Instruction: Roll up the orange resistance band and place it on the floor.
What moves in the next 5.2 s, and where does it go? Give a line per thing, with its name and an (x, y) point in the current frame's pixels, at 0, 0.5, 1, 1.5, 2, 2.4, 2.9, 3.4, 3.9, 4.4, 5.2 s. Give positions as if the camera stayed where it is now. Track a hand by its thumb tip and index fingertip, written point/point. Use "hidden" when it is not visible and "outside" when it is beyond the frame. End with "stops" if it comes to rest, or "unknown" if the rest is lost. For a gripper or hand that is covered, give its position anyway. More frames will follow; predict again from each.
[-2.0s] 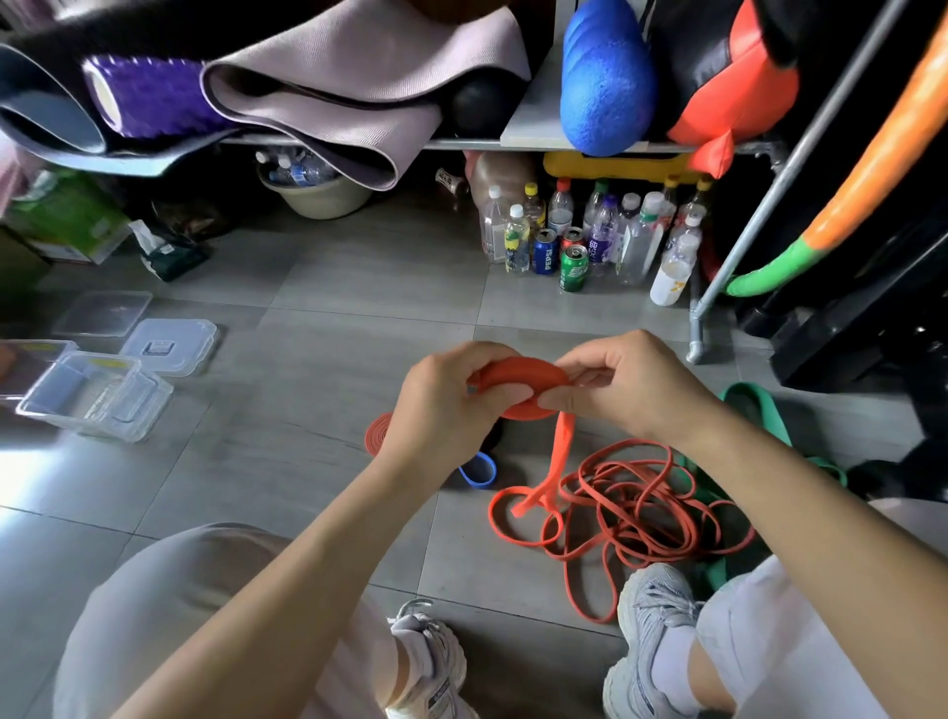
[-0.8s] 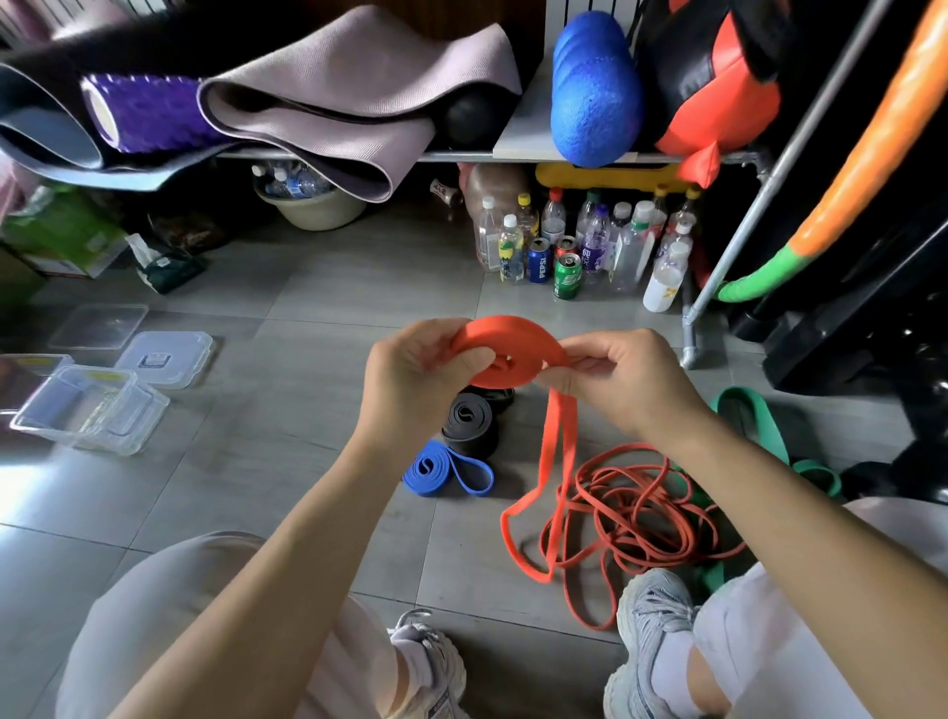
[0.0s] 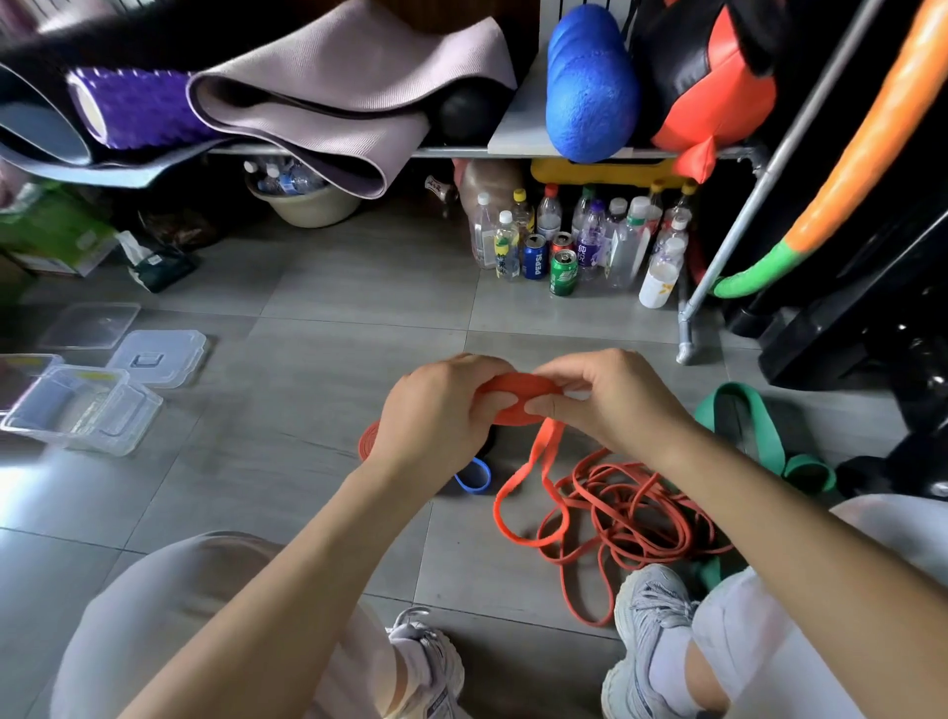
bright orange resistance band: (517, 397) (514, 349) (519, 404) (509, 360) (524, 422) (477, 392) (243, 381) (218, 441) (364, 509) (425, 503) (445, 457)
left hand: (506, 384)/(516, 367) (480, 354)/(481, 339) (507, 399)/(513, 370) (486, 364)/(485, 333) (519, 417)/(530, 397) (453, 381)/(468, 371) (190, 381)/(198, 369) (191, 429)/(203, 410) (353, 490)/(365, 473) (410, 490)/(422, 476) (409, 444)/(424, 428)
right hand: (526, 405)/(512, 384) (541, 367)/(544, 343) (525, 406)/(520, 381) (540, 395)/(534, 357) (533, 433)/(521, 417) (536, 453)/(537, 445) (551, 534)/(553, 522) (591, 532)/(597, 538) (530, 576)/(539, 574) (450, 521)/(442, 502) (486, 482)/(481, 439)

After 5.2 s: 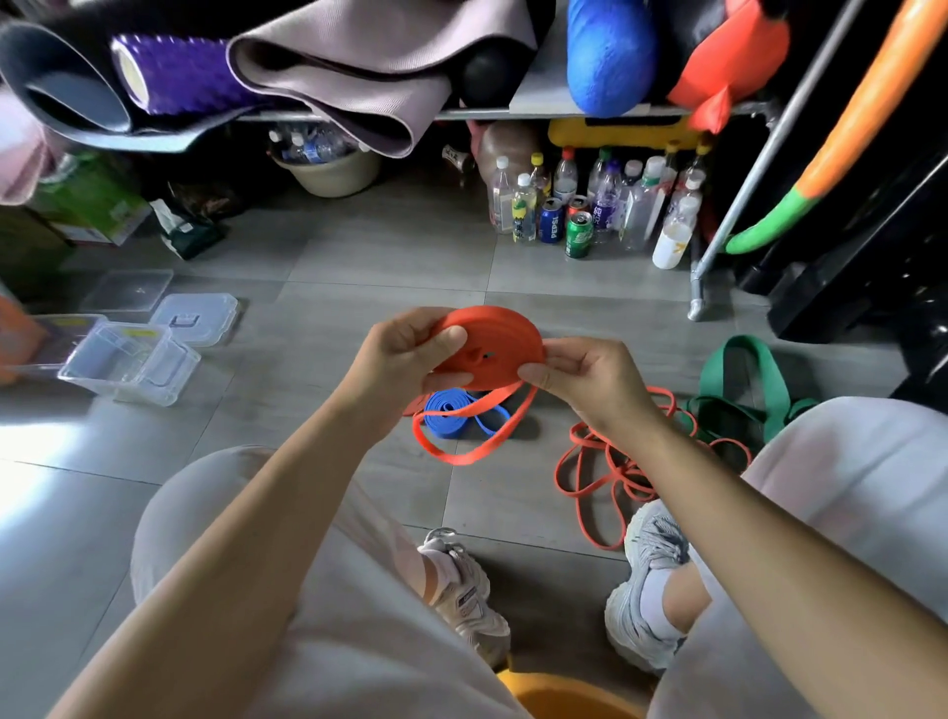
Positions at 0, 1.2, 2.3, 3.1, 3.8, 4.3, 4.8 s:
bright orange resistance band: (489, 348) (491, 371) (427, 335) (432, 365) (487, 387) (526, 338) (516, 346)
left hand: (461, 332)/(473, 318) (466, 360)/(459, 335) (402, 331)/(393, 308) (412, 358)/(408, 332) (467, 380)/(469, 353) (504, 310)/(506, 304) (499, 336)/(502, 320)
right hand: (523, 375)/(518, 338) (520, 380)/(511, 358) (587, 428)/(596, 428) (589, 439)/(578, 444) (505, 395)/(500, 374) (531, 334)/(527, 316) (539, 342)/(531, 320)

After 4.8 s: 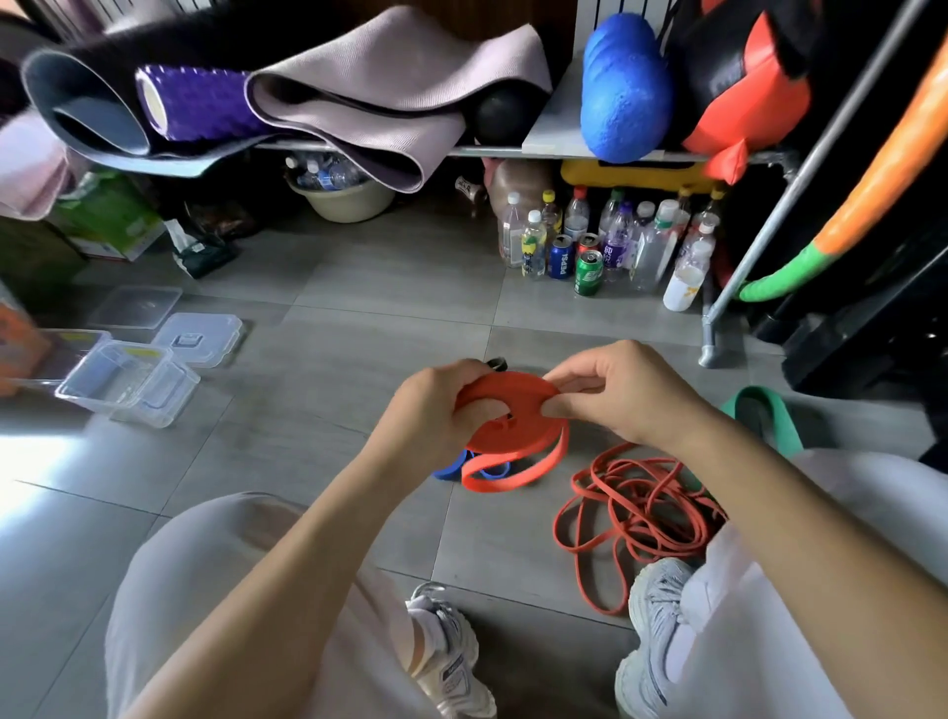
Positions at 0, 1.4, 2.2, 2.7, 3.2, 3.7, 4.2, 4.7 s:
bright orange resistance band: (512, 415) (501, 405) (513, 424) (505, 391) (444, 315) (399, 403) (402, 423) (405, 423)
left hand: (495, 402)/(499, 384) (469, 400)/(468, 378) (503, 433)/(499, 370) (485, 386)/(474, 360) (434, 304)/(430, 278) (391, 392)/(381, 381) (400, 411)/(402, 401) (408, 411)/(410, 401)
right hand: (537, 413)/(529, 391) (536, 404)/(523, 374) (537, 418)/(527, 395) (556, 365)/(550, 332) (451, 309)/(479, 279) (408, 406)/(414, 392) (416, 431)/(419, 435) (422, 421)/(419, 426)

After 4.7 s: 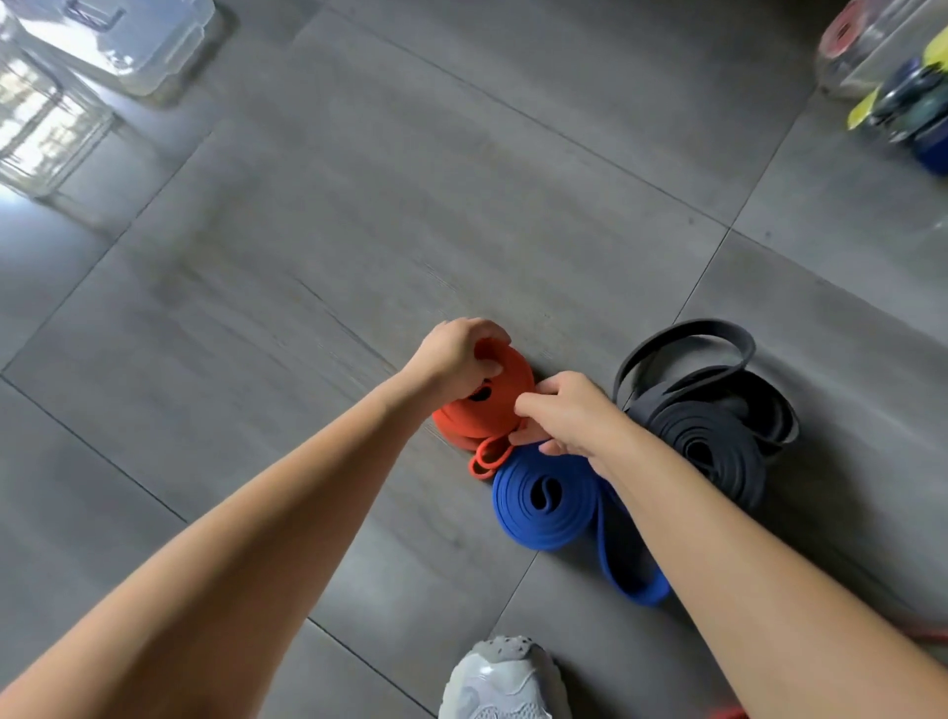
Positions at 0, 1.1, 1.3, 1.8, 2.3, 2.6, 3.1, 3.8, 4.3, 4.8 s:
left hand: (495, 361)/(505, 334) (622, 541)/(615, 484) (797, 707)/(794, 642) outside unknown
right hand: (521, 411)/(510, 413) (911, 681)/(872, 630) outside outside unknown

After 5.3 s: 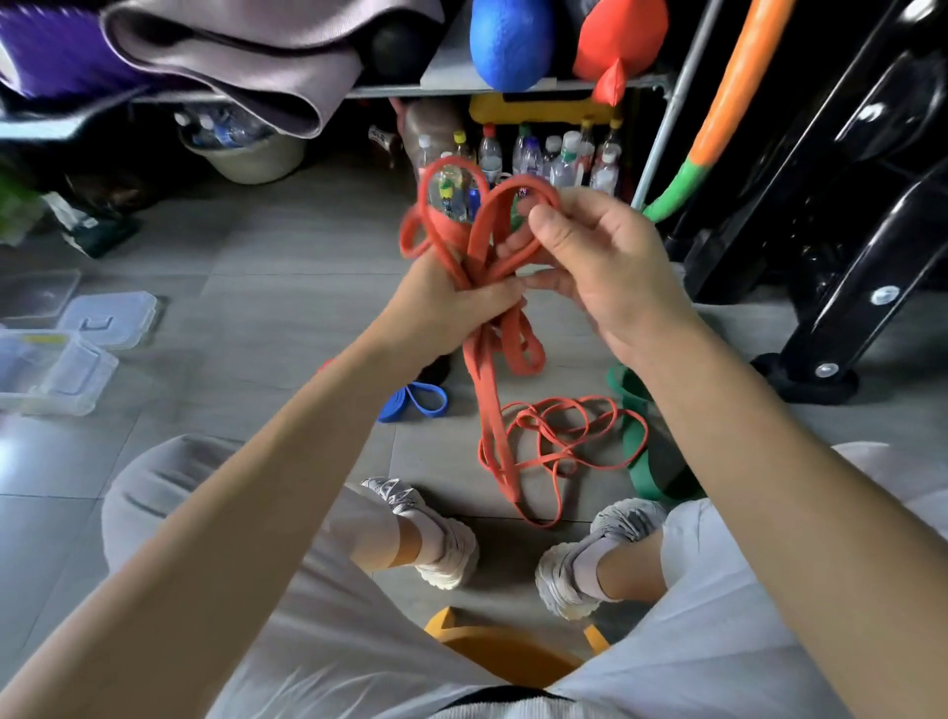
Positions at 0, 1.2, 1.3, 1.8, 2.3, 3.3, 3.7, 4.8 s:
red-orange resistance band: (492, 319) (524, 424) (525, 426) (511, 425) (489, 407) (501, 435) (502, 463) (508, 460)
left hand: (518, 283)/(519, 267) (472, 352)/(492, 344) (460, 373)/(478, 369) (494, 420)/(495, 416) (472, 403)/(486, 395) (475, 430)/(483, 414) (503, 468)/(510, 441) (485, 450)/(494, 433)
right hand: (525, 212)/(520, 212) (502, 386)/(503, 371) (503, 395)/(506, 388) (499, 427)/(500, 416) (498, 427)/(493, 404) (503, 455)/(502, 436) (504, 474)/(508, 476) (506, 476)/(510, 463)

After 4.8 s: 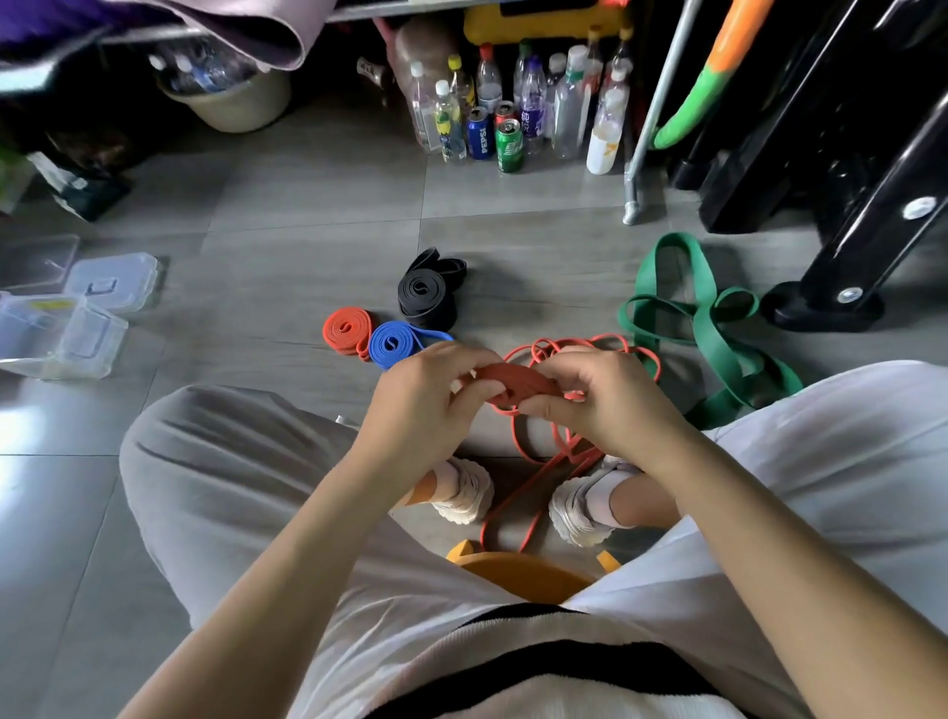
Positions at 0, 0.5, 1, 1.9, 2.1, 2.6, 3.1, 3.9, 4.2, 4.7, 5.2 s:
red-orange resistance band: (517, 385) (514, 368) (510, 376) (518, 387) (514, 381) (519, 362) (503, 365) (505, 369) (492, 346) (489, 344) (498, 370)
left hand: (493, 376)/(502, 359) (489, 373)/(491, 351) (497, 382)/(507, 354) (507, 385)/(514, 364) (499, 384)/(509, 363) (513, 372)/(517, 356) (491, 365)/(499, 349) (495, 368)/(506, 351) (476, 350)/(491, 332) (468, 355)/(472, 336) (477, 370)/(488, 347)
right hand: (516, 402)/(520, 389) (526, 385)/(515, 358) (520, 391)/(513, 367) (520, 399)/(521, 385) (523, 398)/(522, 382) (529, 379)/(529, 378) (511, 383)/(517, 368) (505, 384)/(501, 369) (514, 377)/(508, 361) (514, 361)/(511, 337) (492, 380)/(501, 363)

